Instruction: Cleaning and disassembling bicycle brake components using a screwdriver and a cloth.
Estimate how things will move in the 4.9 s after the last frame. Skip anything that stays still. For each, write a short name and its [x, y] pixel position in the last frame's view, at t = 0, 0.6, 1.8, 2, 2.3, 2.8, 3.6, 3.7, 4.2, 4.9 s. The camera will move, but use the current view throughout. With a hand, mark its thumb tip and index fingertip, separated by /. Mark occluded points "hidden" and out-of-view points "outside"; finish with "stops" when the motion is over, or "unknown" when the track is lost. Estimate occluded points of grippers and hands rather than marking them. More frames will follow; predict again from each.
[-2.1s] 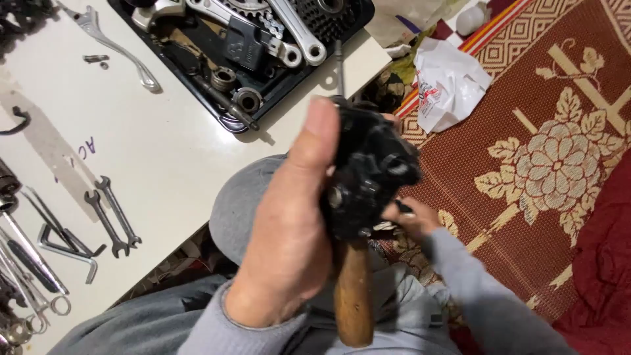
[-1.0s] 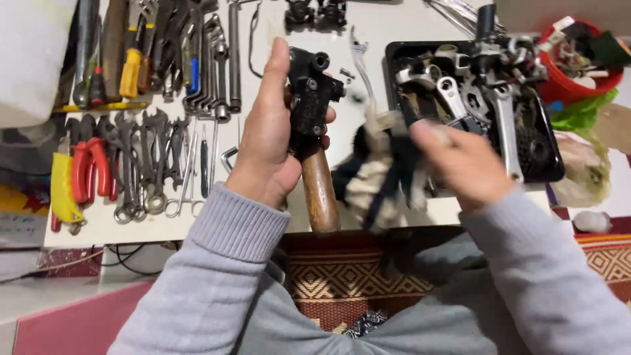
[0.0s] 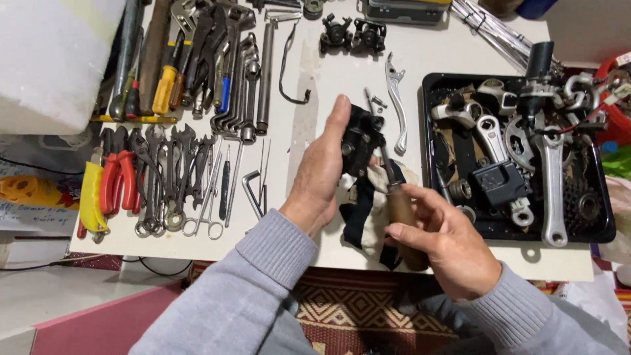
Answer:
black brake master cylinder: [360, 141] [370, 164] [415, 191] [415, 190] [430, 184] [466, 179] [444, 187] [439, 190] [420, 193] [442, 185]
wooden-handled screwdriver: [394, 182] [412, 191] [477, 173] [478, 172] [495, 170] [537, 167] [513, 172] [507, 172] [501, 178] [483, 180]
black and cream striped cloth: [367, 212] [367, 212] [367, 212] [367, 212] [367, 212] [379, 211] [400, 186] [401, 179] [408, 183] [404, 173]
left hand: [338, 105]/[375, 139] [371, 119]/[382, 149] [438, 151]/[411, 173] [437, 151]/[413, 174] [397, 142]/[385, 178] [370, 212]/[352, 208] [397, 167]/[412, 163] [406, 166]/[419, 167] [404, 140]/[444, 149] [412, 173]/[433, 173]
right hand: [398, 235]/[398, 189] [383, 214]/[393, 208] [445, 187]/[438, 169] [444, 190]/[439, 174] [465, 185]/[450, 182] [511, 179]/[504, 191] [482, 190]/[461, 185] [476, 194]/[457, 183] [450, 200]/[456, 185] [430, 208]/[455, 181]

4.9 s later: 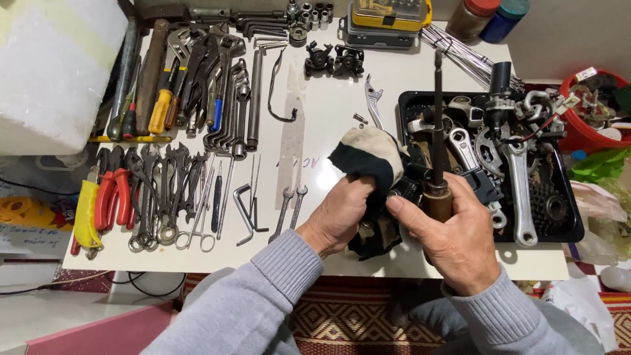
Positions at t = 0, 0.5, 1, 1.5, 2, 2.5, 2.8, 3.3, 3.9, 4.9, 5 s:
black brake master cylinder: [404, 187] [404, 186] [412, 186] [365, 180] [349, 164] [365, 171] [366, 175] [367, 180] [366, 184] [347, 174] [348, 172]
wooden-handled screwdriver: [438, 180] [442, 179] [458, 179] [447, 178] [464, 251] [462, 275] [460, 275] [471, 279] [469, 284] [492, 224] [497, 221]
black and cream striped cloth: [369, 177] [373, 182] [368, 191] [349, 195] [330, 191] [341, 198] [339, 201] [337, 210] [332, 213] [315, 211] [317, 211]
left hand: [377, 178]/[397, 178] [375, 166]/[401, 180] [366, 155]/[399, 168] [335, 129]/[382, 143] [309, 122]/[354, 130] [330, 131]/[368, 141] [335, 133]/[371, 144] [356, 145]/[360, 186] [355, 149]/[372, 159] [339, 134]/[335, 174] [338, 134]/[342, 172]
right hand: [394, 207]/[416, 183] [406, 203]/[415, 194] [410, 214]/[420, 167] [406, 207]/[429, 157] [470, 297]/[468, 238] [482, 327]/[470, 270] [483, 329]/[470, 270] [492, 334]/[482, 275] [516, 323]/[464, 293] [591, 240]/[550, 230] [591, 242]/[568, 227]

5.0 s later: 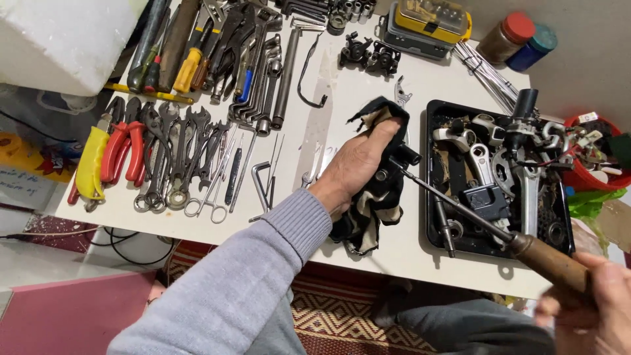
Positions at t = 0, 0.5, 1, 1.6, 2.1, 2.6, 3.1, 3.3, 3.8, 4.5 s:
black brake master cylinder: [392, 164] [384, 159] [380, 157] [380, 151] [377, 151] [378, 151] [381, 152] [387, 154] [389, 155] [384, 150]
wooden-handled screwdriver: [511, 240] [509, 225] [503, 222] [529, 238] [497, 246] [487, 248] [474, 257] [469, 264] [464, 268] [464, 266]
left hand: [392, 123]/[386, 162] [379, 116]/[382, 149] [373, 114]/[379, 116] [360, 106]/[384, 126] [351, 106]/[379, 128] [357, 105]/[383, 135] [363, 107]/[367, 144] [372, 110]/[388, 139] [373, 109]/[392, 133] [356, 106]/[387, 130]
right hand: [602, 272]/[579, 256] [594, 275]/[626, 230] [577, 261]/[589, 232] [611, 300]/[612, 263] [579, 313]/[594, 281] [559, 314]/[574, 278] [535, 317]/[538, 283] [541, 298]/[496, 277] [502, 327]/[507, 289] [507, 325]/[509, 289]

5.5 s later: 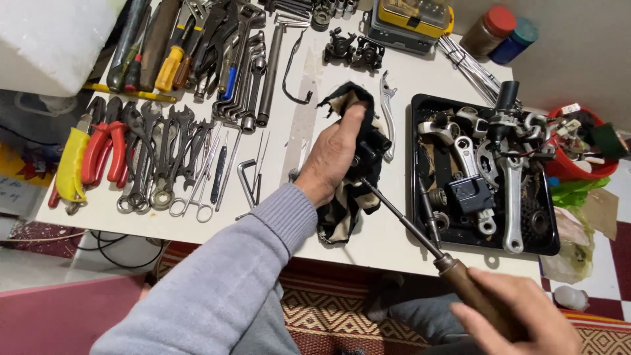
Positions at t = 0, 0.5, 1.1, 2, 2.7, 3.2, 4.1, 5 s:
black brake master cylinder: [367, 156] [353, 146] stops
wooden-handled screwdriver: [441, 258] [452, 220] [445, 216] [443, 218] [442, 218] [444, 218] [452, 216] [447, 220]
left hand: [357, 108]/[348, 145] [337, 101]/[343, 119] [334, 101]/[332, 112] [333, 103]/[333, 114] [336, 103]/[335, 116] [338, 104]/[337, 122] [336, 103]/[334, 115] [338, 105]/[333, 119]
right hand: [463, 313]/[476, 273] [516, 262]/[523, 232] [501, 261]/[512, 226] [512, 247]/[514, 221] [497, 248]/[514, 220] [513, 248]/[526, 218] [512, 255]/[534, 228] [511, 257]/[526, 220]

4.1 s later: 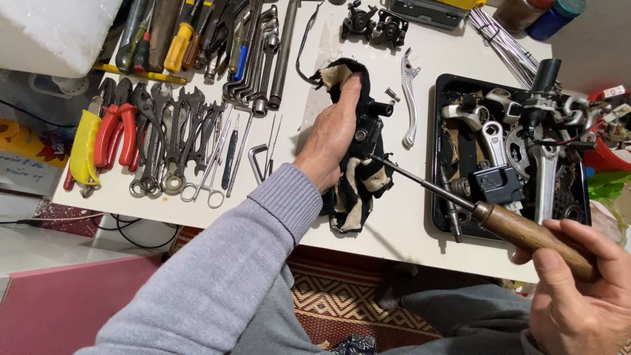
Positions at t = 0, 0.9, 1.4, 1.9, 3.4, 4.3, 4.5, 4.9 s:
wooden-handled screwdriver: [477, 210] [471, 214] [475, 214] [469, 216] [460, 222] [461, 233] [458, 238] [474, 226]
left hand: [356, 83]/[352, 97] [358, 85]/[351, 101] [358, 85]/[352, 98] [357, 85]/[353, 96] [356, 86]/[350, 96] [358, 83]/[362, 107] [360, 82]/[367, 111] [361, 83]/[364, 123]
right hand: [543, 255]/[571, 228] [542, 257]/[563, 219] [547, 263]/[577, 217] [548, 264]/[567, 219] [527, 264]/[527, 230] [507, 267]/[491, 233] [510, 254]/[470, 242] [527, 253]/[508, 220]

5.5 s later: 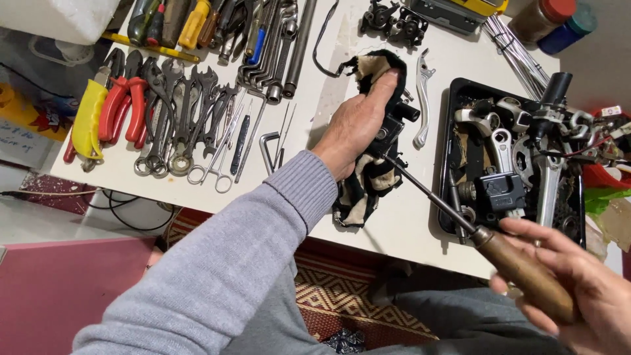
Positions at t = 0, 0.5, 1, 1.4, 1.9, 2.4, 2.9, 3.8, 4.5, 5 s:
wooden-handled screwdriver: [476, 233] [482, 230] [492, 227] [481, 232] [492, 216] [495, 214] [491, 221] [498, 215] stops
left hand: [392, 78]/[395, 114] [396, 75]/[394, 116] [393, 75]/[396, 116] [393, 76]/[395, 113] [392, 75]/[380, 94] [390, 73]/[378, 86] [395, 75]/[382, 92] [394, 74]/[381, 89] stops
right hand: [543, 251]/[503, 225] [528, 263]/[514, 232] [556, 267]/[562, 230] [546, 254]/[520, 243] [568, 265]/[570, 231] [569, 267]/[579, 225] [578, 263]/[570, 230] [564, 273]/[587, 228] [573, 267]/[588, 227] [565, 269]/[584, 222]

